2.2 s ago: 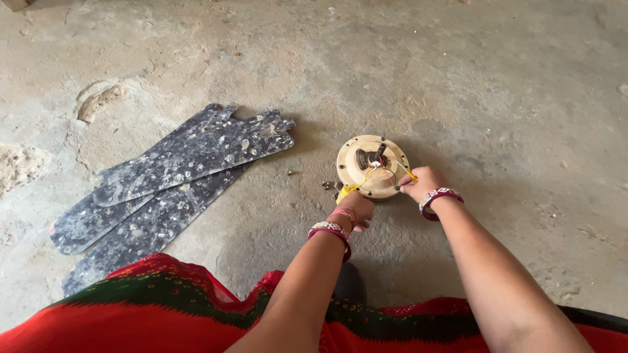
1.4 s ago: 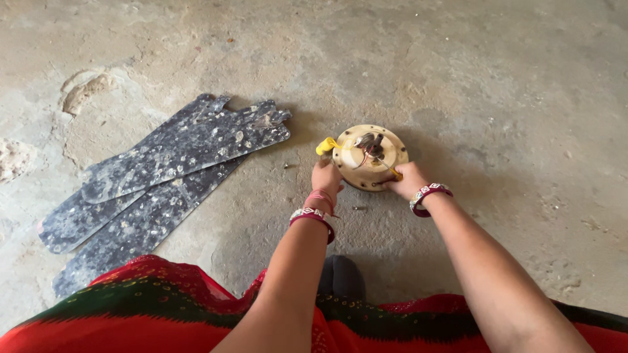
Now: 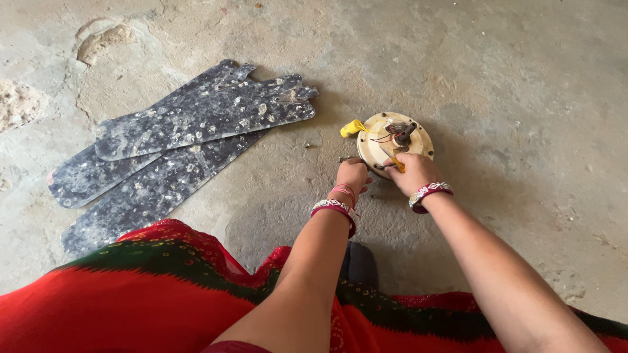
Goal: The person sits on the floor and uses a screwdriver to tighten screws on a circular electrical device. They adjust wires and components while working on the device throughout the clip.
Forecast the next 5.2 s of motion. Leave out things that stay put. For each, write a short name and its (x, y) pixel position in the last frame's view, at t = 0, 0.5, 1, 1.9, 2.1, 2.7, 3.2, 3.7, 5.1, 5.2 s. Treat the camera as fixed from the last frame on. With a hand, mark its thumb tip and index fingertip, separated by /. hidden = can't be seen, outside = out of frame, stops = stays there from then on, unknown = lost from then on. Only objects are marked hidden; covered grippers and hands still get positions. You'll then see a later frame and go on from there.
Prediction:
yellow-handled screwdriver: (396, 162) (387, 159) (393, 155) (383, 162) (379, 166) (398, 159) (396, 160) (392, 163) hidden hidden
left hand: (361, 170)/(369, 162) (363, 169)/(370, 161) (363, 170)/(370, 163) (362, 170)/(370, 163) (363, 170)/(372, 164) (366, 163)/(367, 166) (360, 164)/(365, 168) (363, 160)/(363, 163) (371, 157)/(370, 167) (373, 158)/(368, 167)
right hand: (387, 170)/(389, 166) (380, 165)/(380, 161) (384, 162)/(383, 157) (379, 169)/(380, 164) (376, 169)/(380, 167) (413, 163)/(404, 157) (415, 155)/(401, 156) (404, 156)/(402, 156) (395, 166)/(398, 167) (399, 170)/(399, 149)

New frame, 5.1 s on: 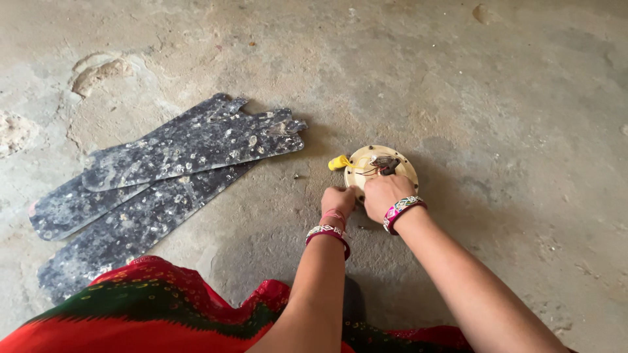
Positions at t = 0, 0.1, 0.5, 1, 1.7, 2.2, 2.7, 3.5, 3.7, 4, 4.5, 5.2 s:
round cream ceiling fan motor with yellow capacitor: (381, 176) (381, 177) (384, 185) (391, 188) (390, 193) (389, 194) (390, 195) (387, 196) (387, 195) (388, 195) (387, 194) (400, 203)
left hand: (353, 186)/(353, 195) (355, 187)/(351, 195) (363, 201)/(362, 215) (356, 205)/(357, 208) (351, 201)/(352, 203) (351, 201)/(352, 202) (349, 202)/(350, 200) (348, 201)/(350, 199) (349, 200)/(349, 198) (348, 199)/(350, 198) (347, 196)/(349, 197) (382, 131)/(386, 134)
right hand: (374, 196)/(377, 197) (378, 200)/(378, 179) (386, 201)/(384, 197) (384, 207)/(383, 200) (389, 216)/(385, 205) (391, 203)/(391, 202) (390, 213)/(386, 204) (388, 208)/(397, 205) (381, 202)/(389, 195) (390, 203)/(387, 201) (386, 198)/(386, 198) (379, 191)/(380, 186)

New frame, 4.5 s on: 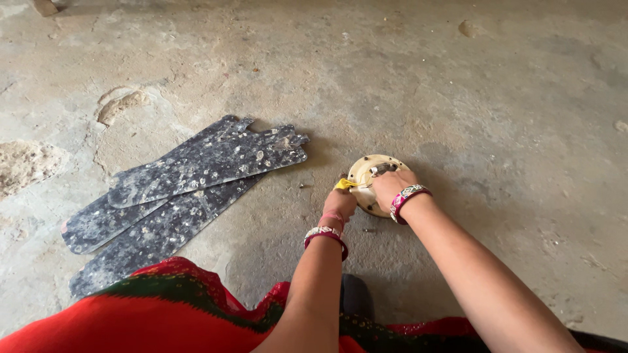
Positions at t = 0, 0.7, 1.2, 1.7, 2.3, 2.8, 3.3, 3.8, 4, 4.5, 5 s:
round cream ceiling fan motor with yellow capacitor: (382, 185) (393, 192) (358, 167) (355, 133) stops
yellow-handled screwdriver: hidden hidden hidden (357, 180) (372, 179) (371, 172) (365, 162) (366, 162) (368, 173) stops
left hand: (351, 196)/(353, 197) (375, 131)/(379, 134) (340, 170)/(339, 166) (331, 139)/(339, 142) (357, 155)/(361, 154) (367, 181)/(367, 175) (368, 181)/(368, 176) (375, 179)/(373, 174) stops
right hand: (386, 193)/(386, 194) (379, 188)/(380, 184) (364, 196)/(360, 186) (365, 181)/(357, 173) (378, 176)/(383, 173) (365, 175)/(369, 168) (370, 160)/(366, 156) (371, 161)/(369, 155) (375, 173)/(383, 173) (378, 177)/(385, 173) (378, 173)/(381, 168)

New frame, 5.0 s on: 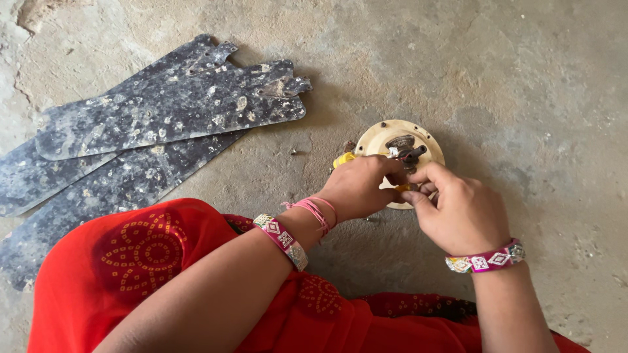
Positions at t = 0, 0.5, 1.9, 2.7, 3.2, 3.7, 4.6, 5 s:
round cream ceiling fan motor with yellow capacitor: (399, 164) (399, 164) (399, 164) (399, 164) (399, 164) (399, 164) (366, 171) (363, 174)
yellow-handled screwdriver: (401, 188) (400, 189) (401, 186) (412, 185) (409, 181) (402, 198) (388, 197) (400, 194)
left hand: (403, 197)/(400, 184) (408, 205)/(401, 184) (402, 198)/(404, 179) (402, 196)/(403, 180) (402, 199)/(401, 183) (348, 214)/(346, 211) (375, 183)/(374, 196) (369, 177)/(369, 192)
right hand: (409, 194)/(416, 184) (411, 193)/(414, 184) (413, 190)/(410, 175) (405, 186)/(424, 185) (404, 188)/(417, 186) (406, 203)/(407, 193) (398, 191)/(419, 207) (409, 196)/(412, 188)

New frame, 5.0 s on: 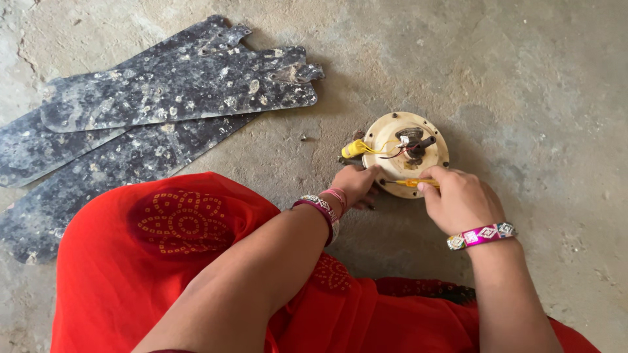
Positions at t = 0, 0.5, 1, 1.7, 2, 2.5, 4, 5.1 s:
yellow-handled screwdriver: (414, 182) (405, 190) (416, 184) (400, 185) (416, 188) (396, 187) (388, 190) (394, 190)
left hand: (377, 166)/(374, 182) (378, 167)/(375, 182) (375, 161)/(368, 171) (378, 163)/(368, 175) (377, 164)/(367, 166) (378, 169)/(367, 181) (378, 168)/(366, 167) (379, 166)/(367, 166)
right hand: (423, 184)/(425, 178) (419, 185)/(430, 206) (428, 188)/(430, 182) (411, 178)/(420, 191) (413, 194)/(422, 182) (404, 191)/(416, 187) (402, 198)/(405, 200) (400, 192)/(402, 200)

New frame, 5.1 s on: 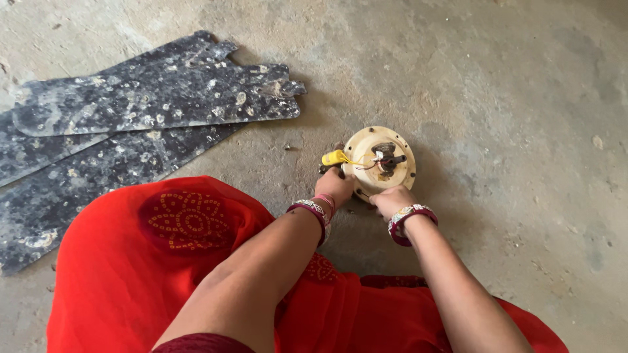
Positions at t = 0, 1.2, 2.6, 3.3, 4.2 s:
yellow-handled screwdriver: (367, 197) (392, 193) (364, 191) (369, 193) (376, 188)
left hand: (353, 176)/(341, 176) (357, 174)/(356, 174) (353, 167)/(340, 169) stops
right hand: (373, 199)/(374, 207) (401, 201)/(390, 190) (378, 199)/(381, 204) (376, 193)/(378, 201) (387, 193)/(378, 186)

